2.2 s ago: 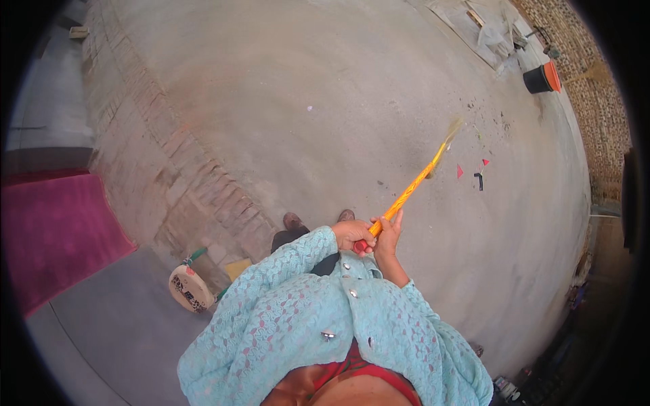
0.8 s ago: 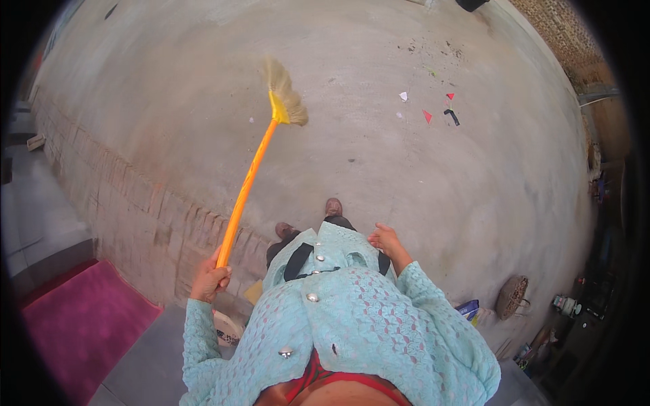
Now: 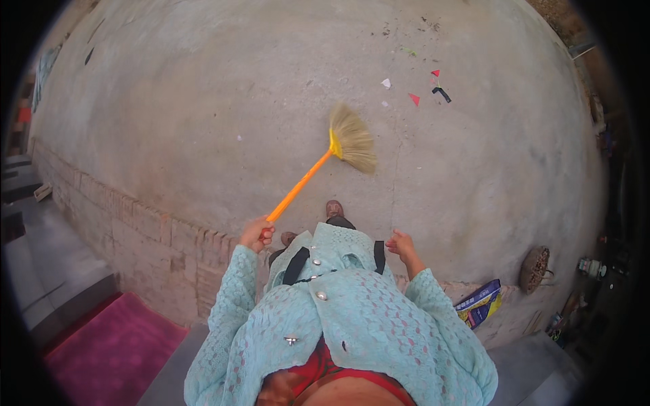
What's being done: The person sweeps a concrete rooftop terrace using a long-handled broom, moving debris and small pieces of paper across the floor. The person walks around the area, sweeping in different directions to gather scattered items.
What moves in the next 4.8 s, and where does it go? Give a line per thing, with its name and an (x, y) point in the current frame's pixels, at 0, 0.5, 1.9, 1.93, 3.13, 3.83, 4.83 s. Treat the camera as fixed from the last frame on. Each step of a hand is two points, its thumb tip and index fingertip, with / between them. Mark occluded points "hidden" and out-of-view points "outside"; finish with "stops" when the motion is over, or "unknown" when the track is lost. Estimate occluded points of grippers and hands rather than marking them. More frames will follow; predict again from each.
straw broom with orange handle: (318, 165) (215, 165) (357, 79) (357, 73) (459, 96) (400, 36) (465, 87)
pinkish-red paper triangle: (414, 98) (414, 98) (414, 98) (414, 98) (414, 98) (282, 39) (240, 57)
white paper scrap: (386, 83) (386, 83) (386, 83) (386, 83) (386, 83) (288, 57) (265, 73)
left hand: (270, 224)/(271, 216) (223, 251)/(221, 239) (336, 183)/(322, 163) (336, 177)/(322, 156) (459, 108)/(454, 109) (406, 66)/(401, 71) (366, 142)/(360, 143)
right hand: (392, 238)/(394, 231) (374, 196)/(375, 181) (399, 144)/(393, 134) (397, 140)/(390, 131) (434, 111)/(437, 115) (438, 74)/(426, 67) (469, 110)/(466, 108)

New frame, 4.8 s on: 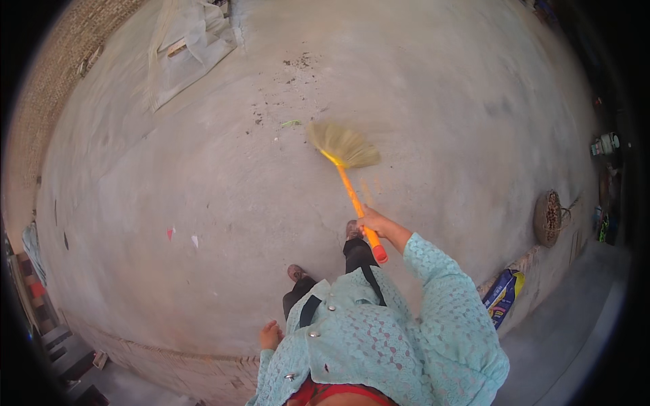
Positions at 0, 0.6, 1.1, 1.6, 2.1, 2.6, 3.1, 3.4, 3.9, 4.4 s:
straw broom with orange handle: (347, 184) (351, 185) (371, 192) (248, 152) (345, 97) (226, 147) (268, 91) (340, 89) (241, 145) (275, 69)
left hand: (276, 325)/(275, 321) (269, 306)/(268, 300) (282, 318)/(281, 313) (280, 287)/(279, 283) (272, 273)/(272, 270) (291, 278)/(291, 276) (278, 264)/(279, 261) (279, 263)/(280, 260) (295, 279)/(294, 276) (272, 247)/(272, 245)
right hand: (360, 222)/(362, 207) (404, 257)/(397, 223) (394, 231)/(389, 214) (327, 197)/(320, 166) (368, 125)/(369, 118) (259, 151)/(256, 147) (330, 111)/(323, 95) (368, 111)/(366, 102) (266, 146)/(263, 143) (338, 91)/(329, 75)

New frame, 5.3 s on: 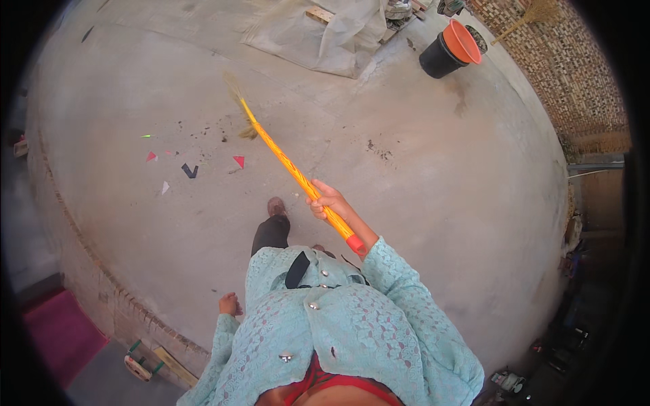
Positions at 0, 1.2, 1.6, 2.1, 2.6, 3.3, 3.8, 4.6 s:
straw broom with orange handle: (279, 154) (331, 119) (396, 107) (380, 151) (312, 86) (446, 103) (400, 90) (291, 55)
left hand: (234, 294)/(234, 290) (269, 225)/(267, 221) (259, 220)/(257, 217) (258, 226)/(257, 223) (260, 233)/(259, 231) (268, 214)/(267, 212) (290, 215)/(287, 214) (299, 228)/(297, 227)
right hand: (319, 205)/(317, 181) (359, 150)/(348, 140) (430, 164)/(424, 146) (389, 169)/(389, 165) (358, 115)/(345, 106) (451, 119)/(452, 118) (407, 108)/(406, 104) (340, 58)/(327, 58)

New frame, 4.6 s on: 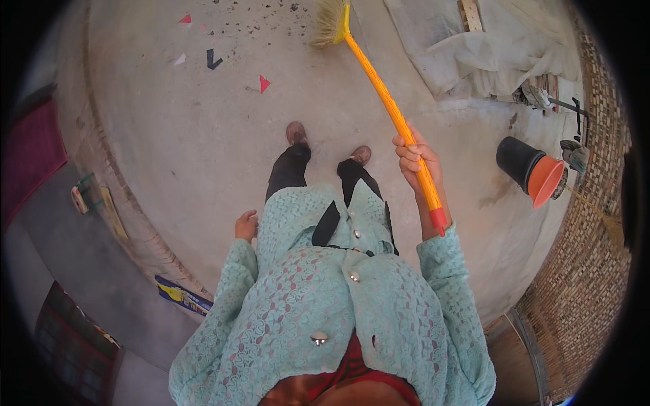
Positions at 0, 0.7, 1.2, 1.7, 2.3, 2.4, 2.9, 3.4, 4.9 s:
straw broom with orange handle: (374, 78) (391, 87) (323, 8) (437, 46) outside (431, 16) (450, 75) outside outside
left hand: (255, 217)/(256, 211) (252, 190)/(253, 184) (252, 190)/(254, 184) (248, 170)/(249, 164) (245, 158)/(245, 153) (243, 157)/(243, 152) (247, 149)/(246, 144) (266, 117)/(265, 114) (328, 99)/(324, 99)
right hand: (415, 148)/(406, 121) (417, 114)/(414, 114) (371, 60)/(363, 43) (429, 96)/(435, 83) (441, 105)/(446, 72) (452, 120)/(464, 89) (449, 116)/(451, 104) (434, 4)/outside outside

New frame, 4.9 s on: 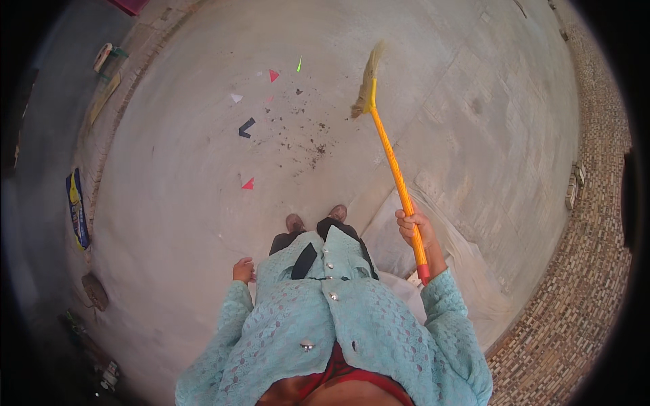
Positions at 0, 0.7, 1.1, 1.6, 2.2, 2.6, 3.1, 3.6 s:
straw broom with orange handle: (387, 147) (348, 182) (366, 140) (329, 197) (332, 139) (270, 227) (342, 158) (280, 149)
red paper triangle: (249, 184) (249, 184) (249, 184) (249, 184) (249, 184) (249, 184) (294, 119) (311, 32)
left hand: (252, 264)/(252, 259) (260, 299)/(259, 295) (272, 291)/(271, 287) (272, 294)/(272, 289) (281, 296)/(279, 291) (279, 305)/(278, 300) (282, 305)/(280, 301) (287, 307)/(285, 302)
right hand: (410, 222)/(404, 195) (384, 201)/(379, 195) (397, 205)/(397, 177) (377, 220)/(367, 211) (386, 212)/(378, 183) (329, 239)/(315, 231) (366, 189)/(364, 172) (341, 201)/(330, 171)

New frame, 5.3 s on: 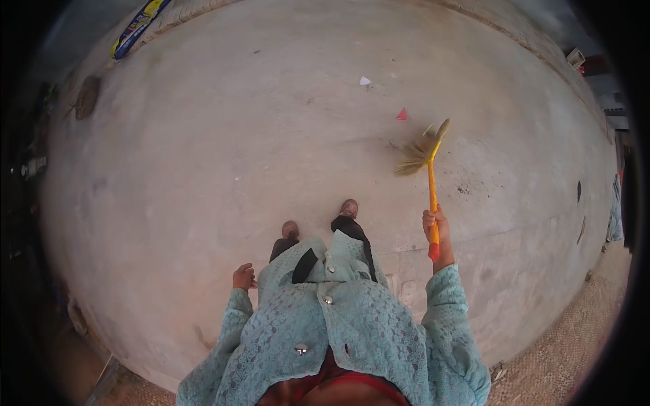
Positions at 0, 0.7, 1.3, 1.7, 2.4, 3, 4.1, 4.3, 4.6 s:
straw broom with orange handle: (432, 181) (362, 191) (432, 143) (362, 103) (291, 114) (360, 61) (353, 64) (331, 86) (388, 98)
white paper scrap: (365, 81) (365, 81) (365, 81) (365, 81) (365, 81) hidden (439, 30) (451, 27) (461, 34)
bent black strip: (429, 131) (485, 150) stops
left hand: (251, 271)/(251, 265) (246, 264)/(247, 258) (368, 194)/(368, 196) (343, 199)/(341, 191) (302, 177)/(296, 176) (317, 139)/(315, 137) (303, 143)/(300, 137) (300, 160)/(295, 156) (355, 147)/(355, 146)
right hand: (431, 212)/(432, 203) (382, 236)/(382, 220) (397, 178)/(419, 166) (365, 172)/(369, 148) (412, 195)/(413, 191) (404, 172)/(404, 169) (412, 165)/(405, 161) (411, 172)/(404, 170) (414, 186)/(409, 173)

